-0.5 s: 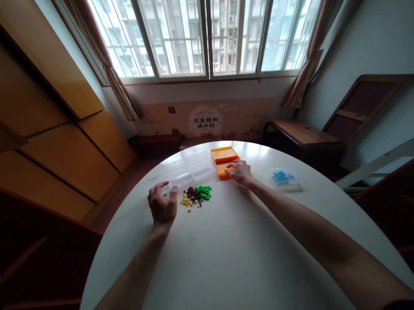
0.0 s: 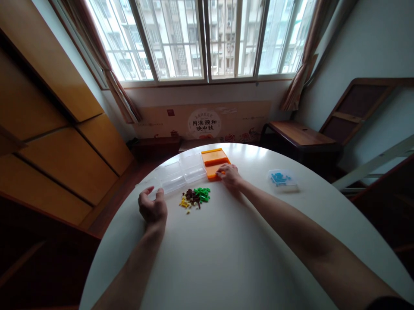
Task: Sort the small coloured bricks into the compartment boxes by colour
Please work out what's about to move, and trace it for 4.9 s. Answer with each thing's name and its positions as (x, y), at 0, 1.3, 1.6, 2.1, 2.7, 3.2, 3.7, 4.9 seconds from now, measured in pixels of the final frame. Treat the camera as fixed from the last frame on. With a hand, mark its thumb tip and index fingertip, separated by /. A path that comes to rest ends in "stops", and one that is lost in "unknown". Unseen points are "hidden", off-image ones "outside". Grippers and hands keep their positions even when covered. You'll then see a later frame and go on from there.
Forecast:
clear hinged box: (283, 180) (234, 198) (217, 207) (219, 209) (221, 212) (210, 214) (220, 197) (234, 203)
bunch of blue bricks: (279, 178) (234, 199) (216, 208) (222, 210) (222, 213) (211, 219) (220, 199) (230, 200)
left hand: (160, 189)/(153, 188) (221, 220)/(214, 193) (218, 219)/(216, 198) (220, 219)/(222, 203) (224, 221)/(228, 208) (202, 193)/(205, 201) (223, 209)/(212, 189) (227, 220)/(245, 213)
right hand: (217, 173)/(215, 175) (248, 212)/(230, 187) (228, 223)/(222, 183) (231, 228)/(227, 185) (230, 230)/(226, 188) (229, 245)/(221, 190) (227, 212)/(234, 184) unknown

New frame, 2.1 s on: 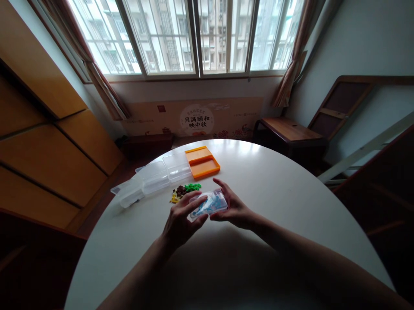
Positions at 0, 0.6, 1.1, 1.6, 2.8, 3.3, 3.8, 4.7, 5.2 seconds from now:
clear hinged box: (208, 204) (211, 207) (200, 209) (210, 192) (226, 196) (208, 183) (149, 172) (151, 176) (166, 177)
bunch of blue bricks: (211, 205) (211, 208) (199, 214) (208, 194) (217, 195) (212, 199) (206, 193) (198, 185) (200, 188)
left hand: (204, 213)/(207, 197) (208, 215)/(212, 202) (185, 188)/(190, 196) (206, 202)/(197, 184) (211, 213)/(228, 205) (202, 201)/(196, 187) (166, 185)/(139, 178) (161, 188)/(136, 181) (171, 194)/(150, 181)
right hand: (214, 220)/(212, 179) (213, 222)/(212, 183) (211, 236)/(207, 185) (211, 206)/(220, 179) unknown

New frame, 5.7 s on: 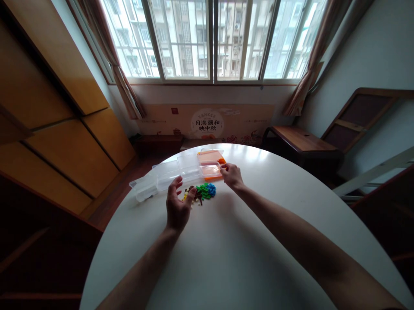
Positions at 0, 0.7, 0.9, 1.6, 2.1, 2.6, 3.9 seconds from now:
left hand: (194, 189)/(182, 178) (157, 185)/(155, 186) (157, 185)/(155, 188) (186, 195)/(161, 159) (244, 297)/(248, 229) (246, 298)/(249, 232) (221, 243)/(210, 260)
right hand: (222, 170)/(219, 170) (219, 167)/(217, 166) (218, 168)/(214, 166) (323, 173)/(296, 164) outside/(266, 235) (298, 305)/(264, 239) (304, 245)/(329, 265)

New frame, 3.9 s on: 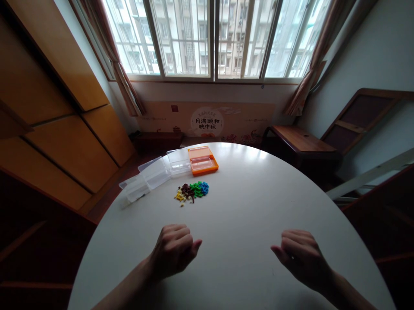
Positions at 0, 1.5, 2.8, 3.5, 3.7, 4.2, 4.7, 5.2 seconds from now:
orange hinged box: (202, 160) (210, 161) (229, 167) stops
clear hinged box: (201, 158) (208, 159) (205, 158) (214, 169) stops
clear hinged box: (179, 162) (179, 162) (179, 162) (174, 153) (168, 152) (242, 128) (265, 165) (269, 171)
clear hinged box: (155, 173) (157, 166) (169, 168) (159, 173) (159, 173) (159, 173) (181, 165) (186, 165)
clear hinged box with dark pieces: (135, 189) (137, 175) (146, 173) (133, 177) (133, 177) (136, 175) (159, 168) (165, 165)
left hand: (196, 239)/(183, 255) (160, 176)/(153, 178) (166, 179)/(161, 177) (155, 182)/(150, 184) (155, 182)/(149, 184) (158, 181)/(152, 182) (175, 176)/(171, 177) (183, 177)/(179, 179)
right hand: (273, 244)/(293, 263) (216, 172)/(212, 166) (210, 165)/(210, 168) (177, 167)/(177, 168) (173, 163)/(173, 167) (242, 143)/(237, 144) (263, 176)/(258, 171) (248, 179)/(243, 180)

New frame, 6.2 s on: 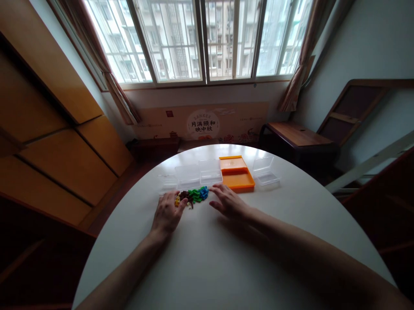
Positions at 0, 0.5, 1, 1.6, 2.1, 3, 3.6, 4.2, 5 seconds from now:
clear hinged box with dark pieces: (168, 183) (168, 183) (168, 183) (168, 183) (168, 183) (168, 184) (166, 191) stops
bunch of green bricks: (195, 195) (191, 195) (200, 202) (216, 216) (216, 219) stops
bunch of brown bricks: (186, 197) (187, 200) (194, 208) (208, 222) stops
bunch of yellow bricks: (177, 201) hidden hidden (198, 222) stops
left hand: (184, 198)/(179, 192) (189, 198)/(187, 189) (207, 212)/(207, 198) (202, 197)/(198, 187) (212, 217)/(215, 205) (189, 196)/(186, 187) (194, 191)/(191, 183) (187, 199)/(185, 189) (202, 214)/(203, 200)
right hand: (212, 202)/(209, 189) (190, 200)/(191, 191) (204, 216)/(198, 204) (212, 209)/(208, 195) (220, 228)/(211, 209) (261, 182)/(256, 181) (228, 186)/(222, 176) (224, 194)/(216, 186) (231, 206)/(229, 190)

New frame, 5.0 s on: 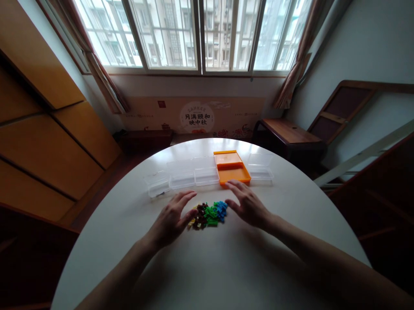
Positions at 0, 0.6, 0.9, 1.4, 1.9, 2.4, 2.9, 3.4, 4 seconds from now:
bunch of blue bricks: (221, 210) (215, 212) (211, 210) stops
left hand: (197, 210)/(197, 195) (205, 229)/(205, 197) (183, 221)/(186, 220) (185, 214)/(187, 215) (172, 208)/(177, 209) (179, 215)/(181, 217) (187, 208)/(188, 208) (195, 211)/(193, 214) (194, 209)/(193, 211)
right hand: (227, 201)/(225, 184) (210, 232)/(210, 203) (215, 225)/(212, 206) (217, 223)/(212, 209) (197, 215)/(193, 214) (193, 206)/(191, 205) (197, 211)/(192, 209) (198, 213)/(194, 214) (259, 163)/(258, 164)

